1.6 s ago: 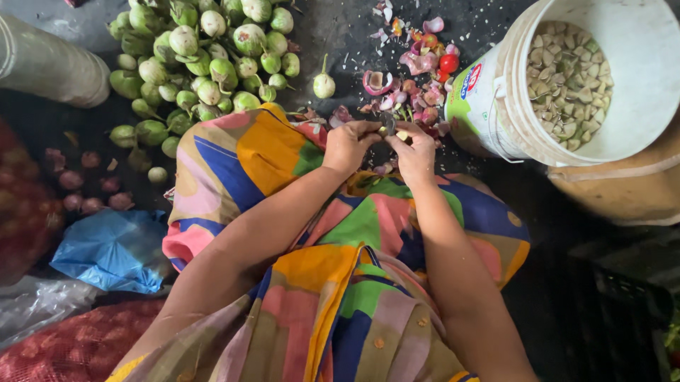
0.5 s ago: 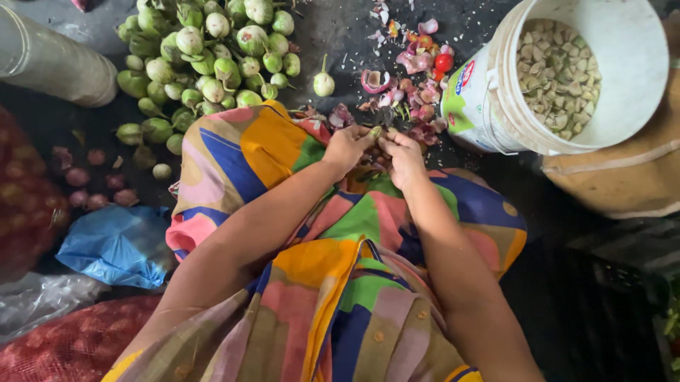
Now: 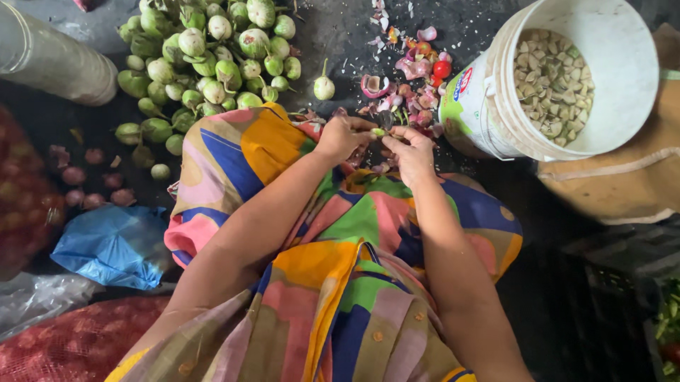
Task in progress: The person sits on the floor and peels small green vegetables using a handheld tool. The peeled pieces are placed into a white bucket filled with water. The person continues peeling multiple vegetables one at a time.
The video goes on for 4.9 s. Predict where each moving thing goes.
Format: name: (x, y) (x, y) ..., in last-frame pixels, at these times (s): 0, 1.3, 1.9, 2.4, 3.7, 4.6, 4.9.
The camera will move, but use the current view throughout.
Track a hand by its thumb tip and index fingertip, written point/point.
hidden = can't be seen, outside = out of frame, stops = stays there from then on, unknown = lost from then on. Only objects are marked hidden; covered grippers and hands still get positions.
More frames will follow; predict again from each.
small green eggplant wedge: (378, 133) (381, 130) (377, 136) (414, 142) hidden hidden hidden
small green eggplant wedge: hidden hidden hidden hidden (383, 133) (362, 108) (387, 139)
left hand: (373, 137)/(373, 129) (376, 132)/(374, 124) (373, 132)/(371, 131) (373, 143)/(380, 140) (375, 140)/(376, 126) (360, 109)/(364, 101) (378, 137)/(374, 127)
right hand: (386, 138)/(388, 131) (385, 138)/(388, 126) (380, 139)/(374, 129) (404, 147)/(406, 140) (392, 137)/(391, 130) (412, 124)/(409, 116) (394, 140)/(389, 136)

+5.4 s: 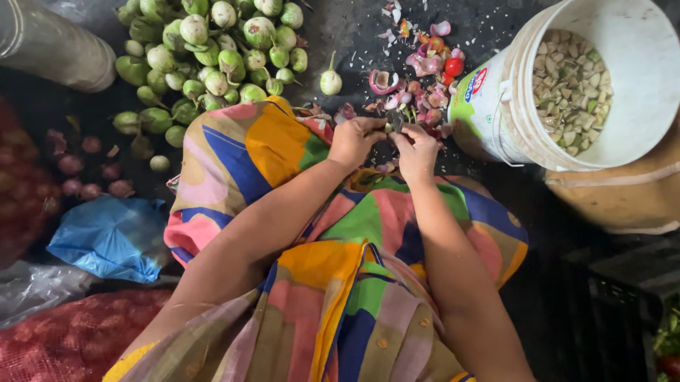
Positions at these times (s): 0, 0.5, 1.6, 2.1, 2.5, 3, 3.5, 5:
small green eggplant wedge: (389, 127) (379, 133) (388, 132) (382, 128) (381, 129) (379, 131) (378, 133) (374, 131)
left hand: (382, 135)/(383, 120) (382, 127)/(383, 126) (382, 134)/(382, 128) (381, 128)/(379, 125) (374, 137)/(372, 134) (361, 135)/(369, 133) (373, 138)/(374, 129) (377, 125)/(378, 128)
right hand: (394, 135)/(395, 128) (386, 133)/(384, 129) (394, 138)/(396, 129) (389, 134)/(387, 129) (382, 136)/(379, 129) (368, 148)/(373, 137) (383, 142)/(382, 138) (386, 135)/(382, 130)

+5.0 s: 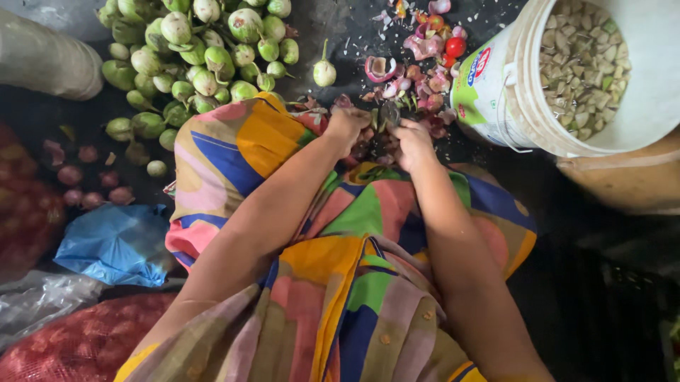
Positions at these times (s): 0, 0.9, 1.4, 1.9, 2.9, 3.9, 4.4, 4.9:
small round pale green eggplant: (324, 72) (324, 72) (324, 72) (324, 72) hidden (364, 141) (375, 129) (364, 118)
small green eggplant wedge: (374, 119) (388, 117) (388, 117) hidden hidden hidden hidden hidden
left hand: (377, 112)/(379, 115) (384, 121)/(383, 115) (381, 118)/(380, 110) (393, 137)/(383, 132) (346, 87)/(332, 61) (357, 151)/(369, 121) (365, 142)/(376, 107) (359, 133)/(370, 101)
right hand: (386, 122)/(382, 118) (393, 124)/(393, 115) (394, 122)/(395, 114) (397, 126)/(389, 120) (459, 130)/(458, 123) (382, 141)/(384, 134) (391, 129)/(390, 122) (390, 127)/(397, 116)

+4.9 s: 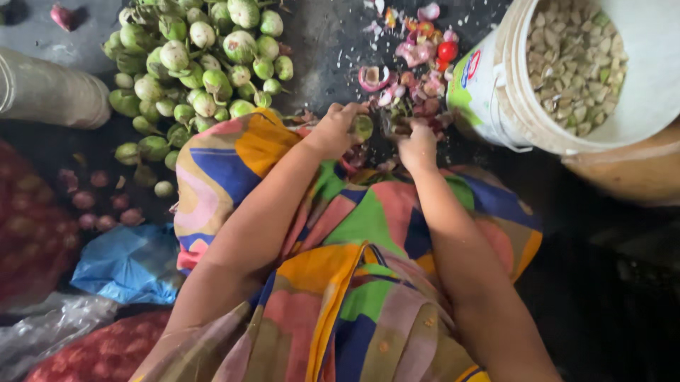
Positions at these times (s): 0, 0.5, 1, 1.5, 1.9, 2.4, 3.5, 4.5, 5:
small round pale green eggplant: (361, 127) (382, 135) (382, 134) (378, 129) (383, 132) (407, 96) (403, 157) (408, 138) (388, 138)
cut eggplant half: hidden hidden hidden hidden hidden (363, 81) (315, 82) stops
left hand: (358, 141)/(367, 110) (376, 154)/(376, 115) (375, 146)/(375, 121) (373, 118)/(377, 130) (379, 121)/(381, 123) (366, 94)/(363, 74) (351, 120)/(348, 110) (374, 144)/(370, 138) (379, 147)/(381, 132)
right hand: (389, 134)/(396, 122) (386, 151)/(389, 123) (387, 147)/(388, 125) (386, 123)/(380, 124) (384, 132)/(378, 131) (408, 107)/(406, 93) (399, 136)/(401, 124) (399, 144)/(422, 122) (386, 154)/(399, 125)

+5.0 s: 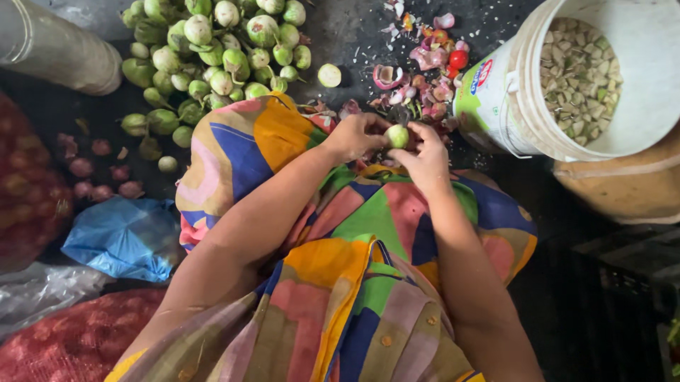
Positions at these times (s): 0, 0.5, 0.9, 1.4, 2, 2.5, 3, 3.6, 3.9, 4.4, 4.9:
small round pale green eggplant: (396, 136) (392, 135) (389, 137) (389, 129) (387, 126) (388, 107) (389, 86) (382, 103) (381, 125) (394, 125) (395, 125)
left hand: (386, 144)/(388, 131) (386, 149)/(385, 133) (378, 146)/(380, 129) (381, 139)/(386, 117) (379, 135)/(377, 122) (394, 106)/(392, 96) (388, 93)/(386, 80) (369, 97)/(384, 91) (379, 124)/(385, 113) (388, 136)/(389, 114) (387, 135)/(390, 116)
right hand: (392, 152)/(407, 125) (394, 152)/(402, 132) (390, 150)/(396, 137) (396, 140)/(402, 127) (396, 133)/(394, 126) (414, 119)/(408, 104) (426, 112)/(426, 98) (400, 128)/(400, 127) (391, 134)/(398, 121) (398, 134)/(399, 122) (400, 133)/(400, 125)

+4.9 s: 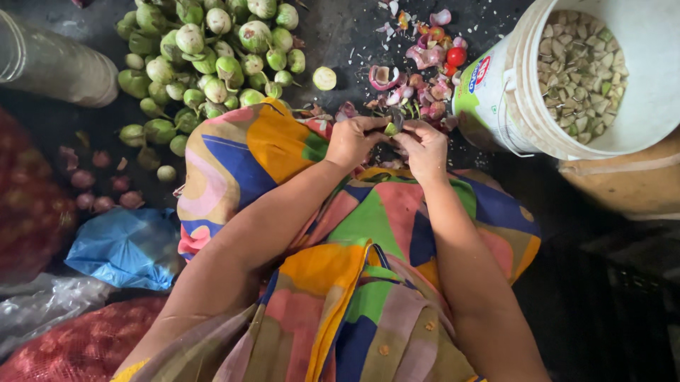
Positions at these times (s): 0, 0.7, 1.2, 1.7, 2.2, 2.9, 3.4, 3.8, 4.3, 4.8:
small round pale green eggplant: (391, 127) (386, 122) (382, 118) (387, 133) (388, 126) (374, 130) (390, 125) (388, 125) (371, 118) hidden
left hand: (384, 137)/(387, 118) (382, 124)/(381, 123) (379, 115)/(385, 116) (382, 140)/(383, 134) (380, 131)/(381, 117) (379, 122)/(380, 119) (384, 127)/(384, 119) (381, 127)/(381, 117) (383, 120)/(384, 113) (382, 116)/(383, 109)
right hand: (398, 135)/(398, 127) (393, 124)/(391, 122) (393, 127)/(389, 120) (390, 145)/(392, 129) (397, 134)/(397, 123) (386, 130)/(387, 126) (396, 132)/(399, 117) (392, 131)/(395, 119) (389, 121)/(389, 114) (387, 116)/(386, 107)

